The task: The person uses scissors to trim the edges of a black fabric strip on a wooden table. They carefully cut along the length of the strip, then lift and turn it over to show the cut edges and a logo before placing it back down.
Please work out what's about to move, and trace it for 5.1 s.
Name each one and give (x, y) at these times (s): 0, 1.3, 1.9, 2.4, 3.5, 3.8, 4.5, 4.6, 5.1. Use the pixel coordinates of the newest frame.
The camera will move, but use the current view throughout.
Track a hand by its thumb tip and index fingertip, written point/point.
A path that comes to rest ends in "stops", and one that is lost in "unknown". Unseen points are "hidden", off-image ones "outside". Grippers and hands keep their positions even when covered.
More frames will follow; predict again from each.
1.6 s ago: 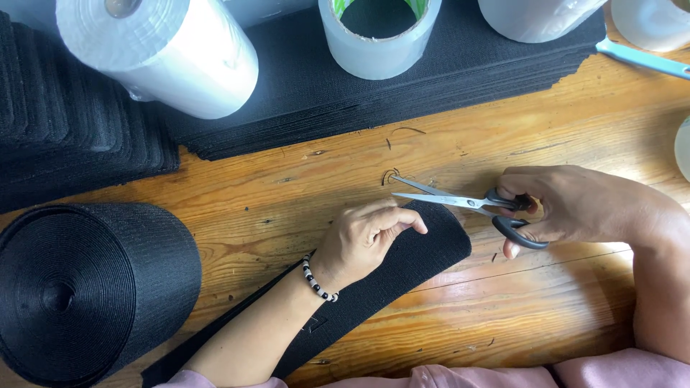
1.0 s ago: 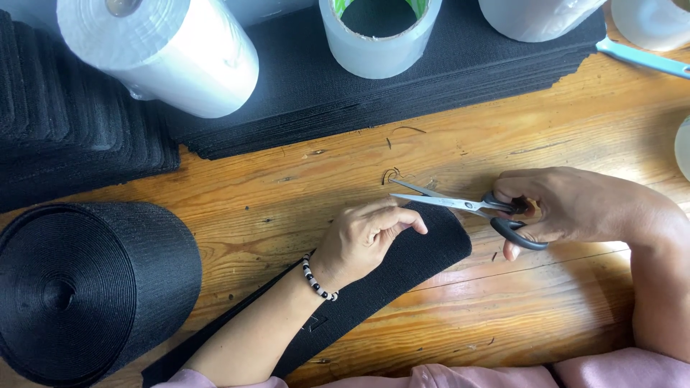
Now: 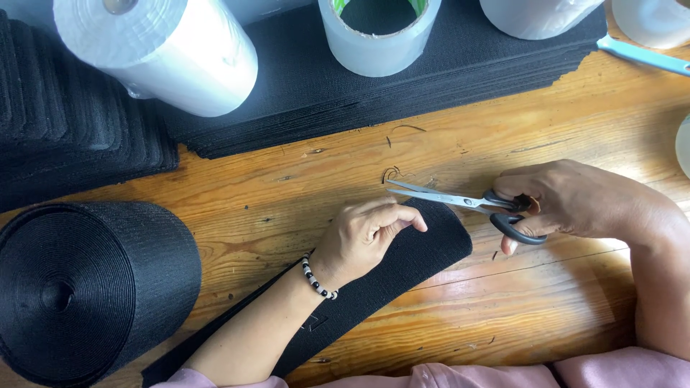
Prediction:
left hand: (413, 219)/(420, 225) (412, 221)/(434, 212) stops
right hand: (502, 239)/(517, 230) (518, 246)/(526, 234) (516, 245)/(519, 230) (516, 247)/(516, 234) (512, 246)/(526, 227) (511, 248)/(527, 227) (502, 253)/(520, 224) (502, 255)/(520, 221) (499, 244)/(512, 215)

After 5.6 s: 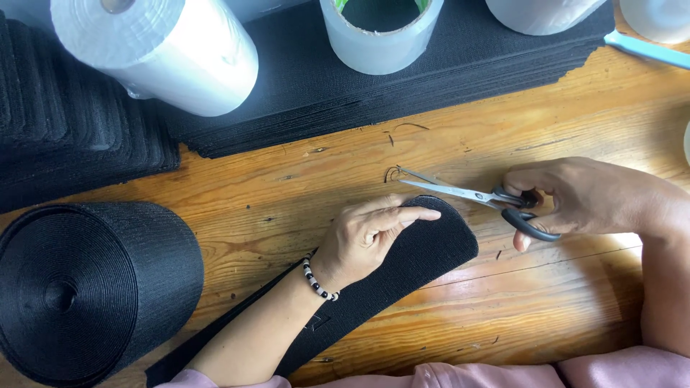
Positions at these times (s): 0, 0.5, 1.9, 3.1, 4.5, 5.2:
black-handled scissors: (482, 197) (478, 205) (470, 208) (485, 204) outside outside
black fabric strip with logo: (340, 306) (340, 307) (338, 308) (336, 310) (322, 333) (318, 320)
left hand: (413, 220)/(433, 211) (410, 219)/(431, 211) (407, 218)/(433, 212) (408, 219)/(430, 212) (407, 226)/(415, 212) (409, 219)/(407, 190)
right hand: (516, 241)/(531, 225) (518, 248)/(528, 232) (502, 247)/(516, 229) (499, 228)/(514, 224) (539, 144)/(524, 140) (436, 233)/(449, 242)

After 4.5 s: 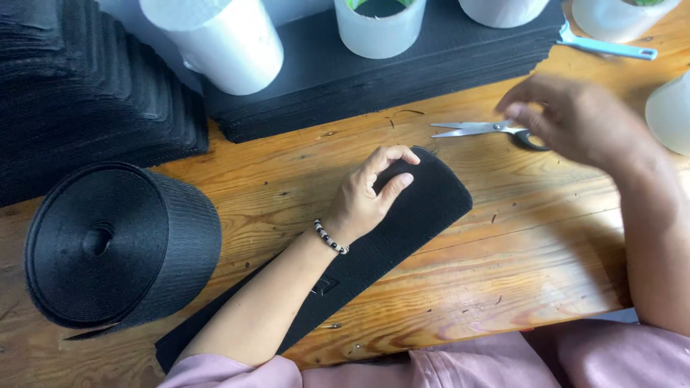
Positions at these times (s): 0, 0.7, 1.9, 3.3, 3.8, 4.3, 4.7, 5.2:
black fabric strip with logo: (332, 277) (328, 276) (428, 140) (413, 168) (386, 211) (397, 129) (358, 89) (344, 146)
left hand: (407, 176)/(413, 163) (409, 174)/(406, 147) (294, 215)/(287, 165) (309, 177)/(289, 136) (410, 165)/(372, 174) (377, 68)/(376, 71) (276, 36)/(287, 49) (242, 164)/(237, 180)
right hand: (516, 110)/(503, 110) (435, 196)/(447, 206) (581, 57)/(583, 61) (563, 88)/(563, 99) (521, 113)/(537, 127) (455, 199)/(425, 164) (429, 207)/(434, 196) (506, 163)/(503, 137)

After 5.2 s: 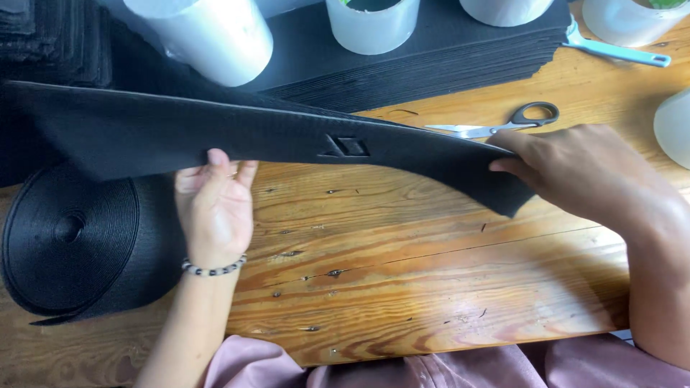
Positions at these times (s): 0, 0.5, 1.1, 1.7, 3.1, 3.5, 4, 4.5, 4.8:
black fabric strip with logo: (329, 143) (356, 148) (351, 155) (348, 177) (363, 147) (354, 146) (373, 137) (379, 133) (384, 135)
left hand: (222, 157)/(214, 173) (241, 178)/(225, 170) (234, 174)/(200, 174) (291, 176)/(276, 171) (224, 164)/(195, 164) (197, 160)/(184, 149) (201, 164)/(183, 183) (205, 174)/(188, 188) (207, 181)/(196, 188)
right hand: (500, 168)/(499, 141) (535, 157)/(524, 139) (544, 159)/(521, 140) (533, 172)/(503, 160) (529, 121)/(535, 120) (532, 135)/(527, 127) (561, 112)/(559, 85) (569, 100)/(576, 92) (572, 98)/(578, 62)

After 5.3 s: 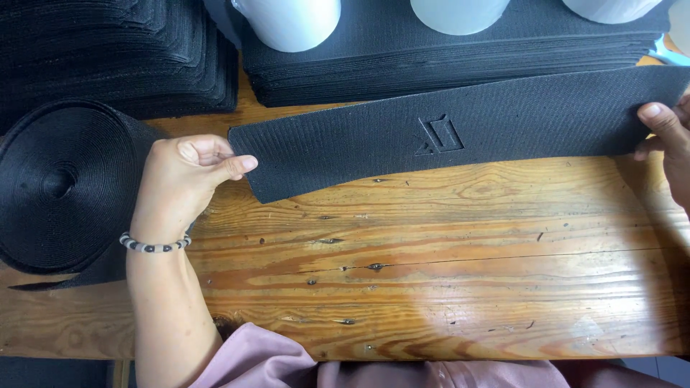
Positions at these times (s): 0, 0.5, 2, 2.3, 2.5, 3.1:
black fabric strip with logo: (447, 129) (439, 142) (453, 134) (446, 140) (445, 138) (449, 148)
left hand: (254, 162)/(237, 173) (250, 168)/(227, 187) (255, 154)/(236, 153) (255, 156)/(240, 154) (250, 153)/(233, 153) (254, 160)/(243, 155)
right hand: (651, 110)/(661, 99) (646, 124)/(676, 127) (664, 127)/(661, 100) (659, 131)/(667, 111) (656, 134)/(662, 117) (644, 141)/(657, 137)

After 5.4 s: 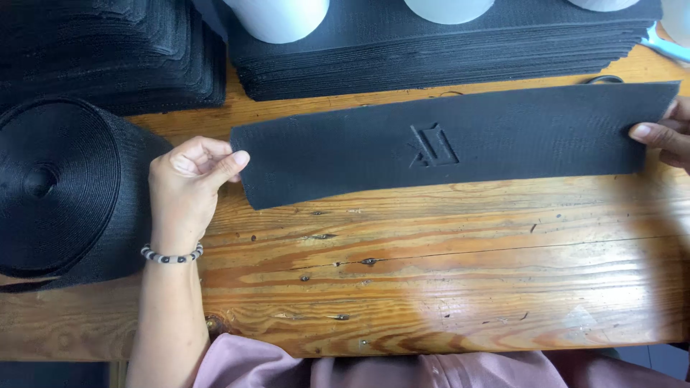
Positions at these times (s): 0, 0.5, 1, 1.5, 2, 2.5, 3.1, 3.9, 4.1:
black fabric strip with logo: (442, 141) (422, 160) (418, 160) (408, 187) (379, 221) (373, 243) (366, 225) (318, 224) (313, 218)
left hand: (246, 155)/(234, 160) (235, 172)/(226, 175) (232, 169)/(221, 173) (222, 204)/(212, 211) (431, 172)/(429, 134) (283, 131)/(278, 137) (370, 224)/(373, 192) (442, 152)/(420, 172) (441, 148)/(420, 167)
right hand: (637, 132)/(657, 128) (615, 150)/(646, 157) (607, 154)/(606, 154) (588, 170)/(616, 180) (528, 188)/(581, 185) (545, 184)/(596, 186) (503, 162)/(548, 159) (457, 191)/(483, 196) (463, 191)/(487, 199)

